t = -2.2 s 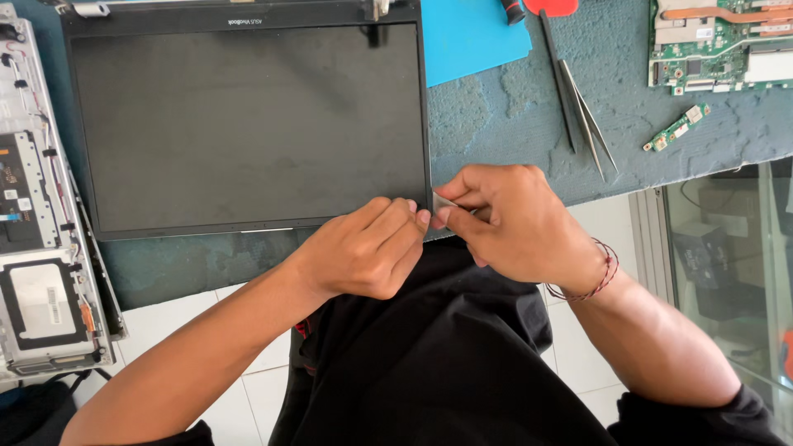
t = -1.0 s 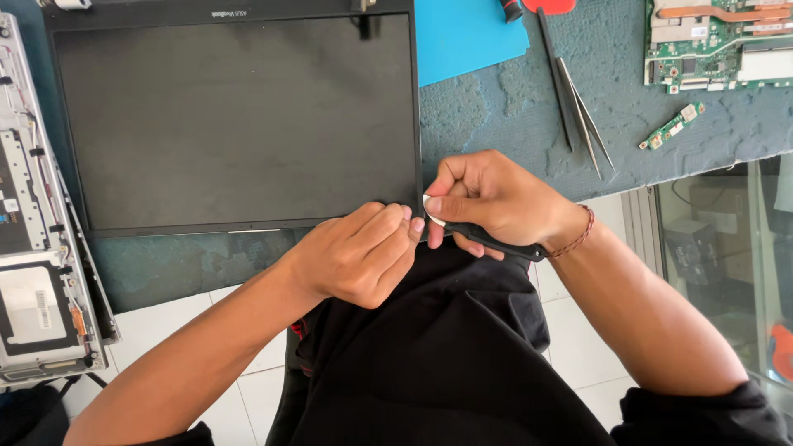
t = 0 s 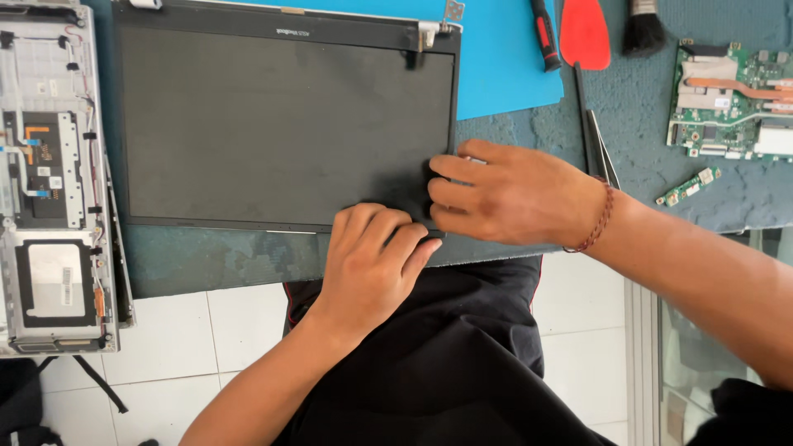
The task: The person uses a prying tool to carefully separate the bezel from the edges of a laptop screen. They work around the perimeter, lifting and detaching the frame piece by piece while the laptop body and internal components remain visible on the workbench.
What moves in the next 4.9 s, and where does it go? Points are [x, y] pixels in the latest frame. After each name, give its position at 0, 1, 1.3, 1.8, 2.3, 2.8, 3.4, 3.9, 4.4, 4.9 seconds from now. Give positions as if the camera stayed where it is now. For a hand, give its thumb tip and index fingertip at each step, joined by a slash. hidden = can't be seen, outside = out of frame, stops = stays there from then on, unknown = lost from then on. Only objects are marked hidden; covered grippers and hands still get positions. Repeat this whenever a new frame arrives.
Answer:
prying tool with black handle and metal blade: hidden [519, 178] [519, 178] [519, 178] [480, 183] [354, 214] [344, 220] [344, 225] [348, 226] [352, 228]
left hand: [435, 234]/[420, 235] [445, 230]/[422, 238] [362, 238]/[356, 228] [348, 228]/[333, 229] [329, 232]/[315, 239] [306, 220]/[310, 228] [299, 222]/[311, 232] [301, 224]/[316, 233] [308, 228]/[323, 232] [331, 230]/[339, 229]
right hand: [441, 193]/[457, 209] [436, 222]/[445, 221] [421, 234]/[431, 230] [427, 237]/[431, 212] [475, 188]/[469, 178] [356, 205]/[366, 211] [347, 218]/[374, 212] [347, 222]/[374, 218] [353, 224]/[386, 218] [354, 217]/[386, 213]

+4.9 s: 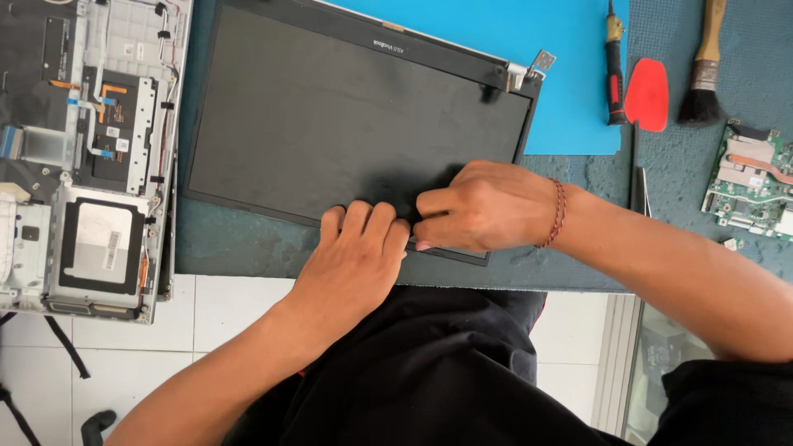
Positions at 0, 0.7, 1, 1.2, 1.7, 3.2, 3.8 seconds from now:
laptop screen assembly with black bezel: [359, 133] [357, 132] [355, 132] [359, 131] [371, 132] [383, 142] [378, 139]
prying tool with black handle and metal blade: [413, 240] [499, 221] [541, 212] [571, 205] [524, 289] [582, 253] [576, 254]
left hand: [388, 237]/[394, 237] [399, 238]/[389, 245] [394, 235]/[392, 241] [396, 234]/[392, 243] [431, 247]/[415, 240] [489, 218]/[470, 225] [482, 211]/[471, 223]
right hand: [418, 230]/[450, 231] [432, 250]/[443, 266] [440, 225]/[460, 222] [540, 195]/[536, 203] [501, 253]/[503, 254] [564, 228]/[559, 248] [562, 234]/[556, 253]

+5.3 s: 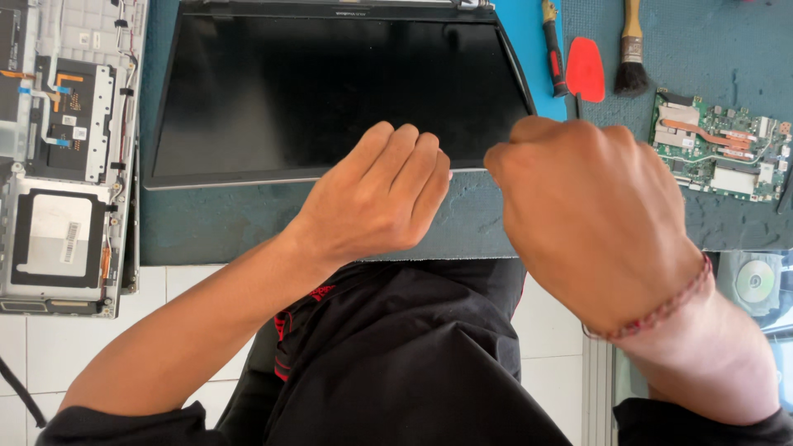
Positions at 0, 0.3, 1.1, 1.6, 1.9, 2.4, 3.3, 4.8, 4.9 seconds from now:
laptop screen assembly with black bezel: [339, 87] [337, 88] [353, 92] [356, 91] [357, 90] [356, 85] [358, 84] [362, 83] [366, 84]
prying tool with black handle and metal blade: hidden [508, 195] [501, 199] [498, 201] [490, 192] [505, 194] [495, 167] [515, 180] [518, 180]
left hand: [430, 151]/[425, 166] [428, 153]/[428, 159] [412, 162]/[414, 184] [414, 160]/[419, 171] [424, 158]/[422, 168] [445, 153]/[446, 167] [446, 148]/[450, 165] [437, 166]/[449, 173] [447, 164]/[453, 163]
right hand: [557, 187]/[548, 217] [518, 189]/[501, 169] [505, 195]/[497, 206] [501, 207]/[479, 167] [484, 196]/[491, 170] [486, 189]/[498, 169] [501, 171]/[500, 162] [506, 176]/[510, 164] [509, 179]/[516, 166]

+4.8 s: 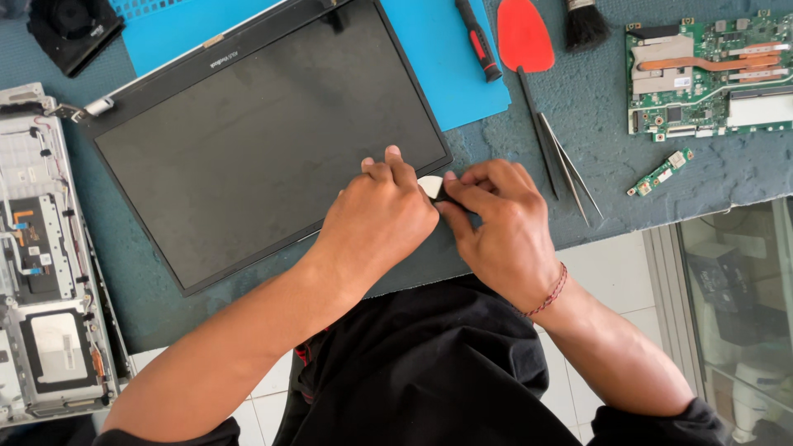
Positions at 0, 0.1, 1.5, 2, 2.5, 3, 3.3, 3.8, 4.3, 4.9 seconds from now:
laptop screen assembly with black bezel: [266, 140] [268, 141] [284, 134] [278, 133] [281, 133] [275, 136] [268, 134] [255, 144] [254, 146] [249, 149]
prying tool with black handle and metal blade: [451, 197] [455, 196] [426, 203] [427, 208] [408, 175] [450, 189] [480, 185] [531, 177] stops
left hand: [374, 196]/[392, 197] [382, 192]/[390, 188] [388, 192]/[379, 187] [376, 189]/[371, 199] [384, 181]/[379, 190] [355, 187]/[375, 198] [360, 178]/[380, 204] [361, 179]/[379, 176] [356, 198]/[362, 199] [272, 247]/[275, 252]
right hand: [440, 194]/[441, 181] [445, 196]/[448, 181] [429, 204]/[431, 191] [424, 204]/[427, 195] [422, 197]/[430, 196] [454, 194]/[446, 200] [425, 170]/[432, 183] [410, 192]/[413, 190] [405, 190]/[415, 191] [401, 184]/[410, 193]

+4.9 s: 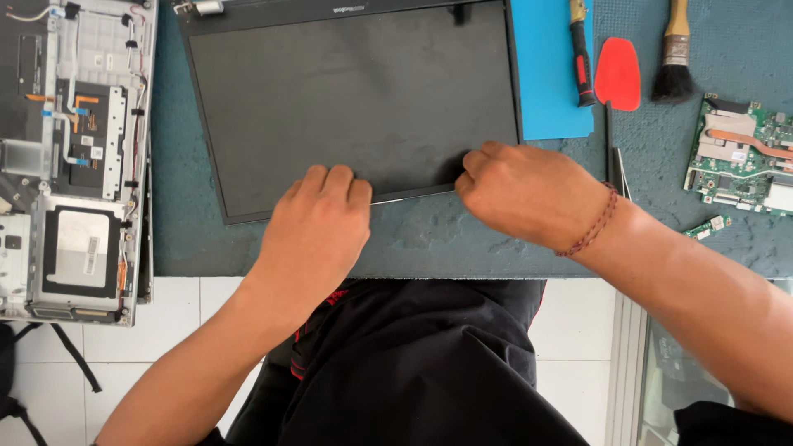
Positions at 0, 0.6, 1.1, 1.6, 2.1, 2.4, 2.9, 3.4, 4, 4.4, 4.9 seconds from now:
left hand: [345, 202]/[347, 208] [343, 192]/[347, 208] [343, 212]/[349, 201] [333, 208]/[343, 204] [330, 205]/[342, 208] [339, 207]/[343, 206] [326, 219]/[317, 215] [326, 218]/[315, 216] [294, 227]/[281, 212] [278, 226]/[270, 225] [277, 224]/[272, 223]
right hand: [487, 176]/[492, 186] [479, 185]/[481, 198] [408, 206]/[410, 192] [394, 201]/[397, 197] [397, 206]/[403, 199] [401, 204]/[404, 196] [354, 221]/[356, 208] [356, 213]/[364, 204] [354, 211]/[358, 205] [355, 213]/[355, 207] [327, 221]/[335, 205]

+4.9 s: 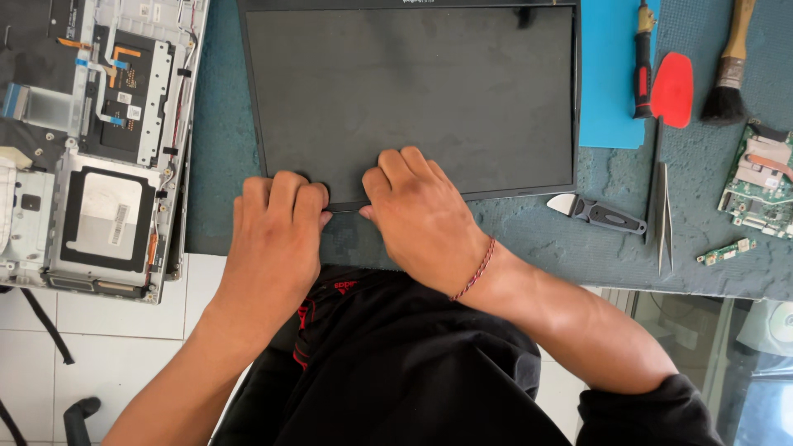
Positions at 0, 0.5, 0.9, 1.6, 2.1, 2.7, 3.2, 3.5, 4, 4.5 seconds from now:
laptop screen assembly with black bezel: [413, 99] [410, 97] [410, 93] [410, 96] [405, 97] [413, 94] [401, 81] [401, 77] [424, 64] [425, 63]
left hand: [320, 210]/[317, 208] [360, 213]/[354, 206] [351, 208]/[356, 207] [333, 211]/[321, 212] [295, 199]/[316, 193] [349, 190]/[332, 175] [338, 157]/[315, 141] [339, 152]/[320, 142] [335, 144]/[321, 135] [331, 147]/[318, 138]
right hand: [370, 211]/[382, 195] [379, 210]/[381, 199] [388, 215]/[389, 204] [371, 201]/[372, 199] [407, 186]/[386, 194] [447, 166]/[433, 158] [450, 122]/[441, 122] [457, 126]/[444, 125] [557, 116]/[539, 96] [553, 122]/[528, 106]

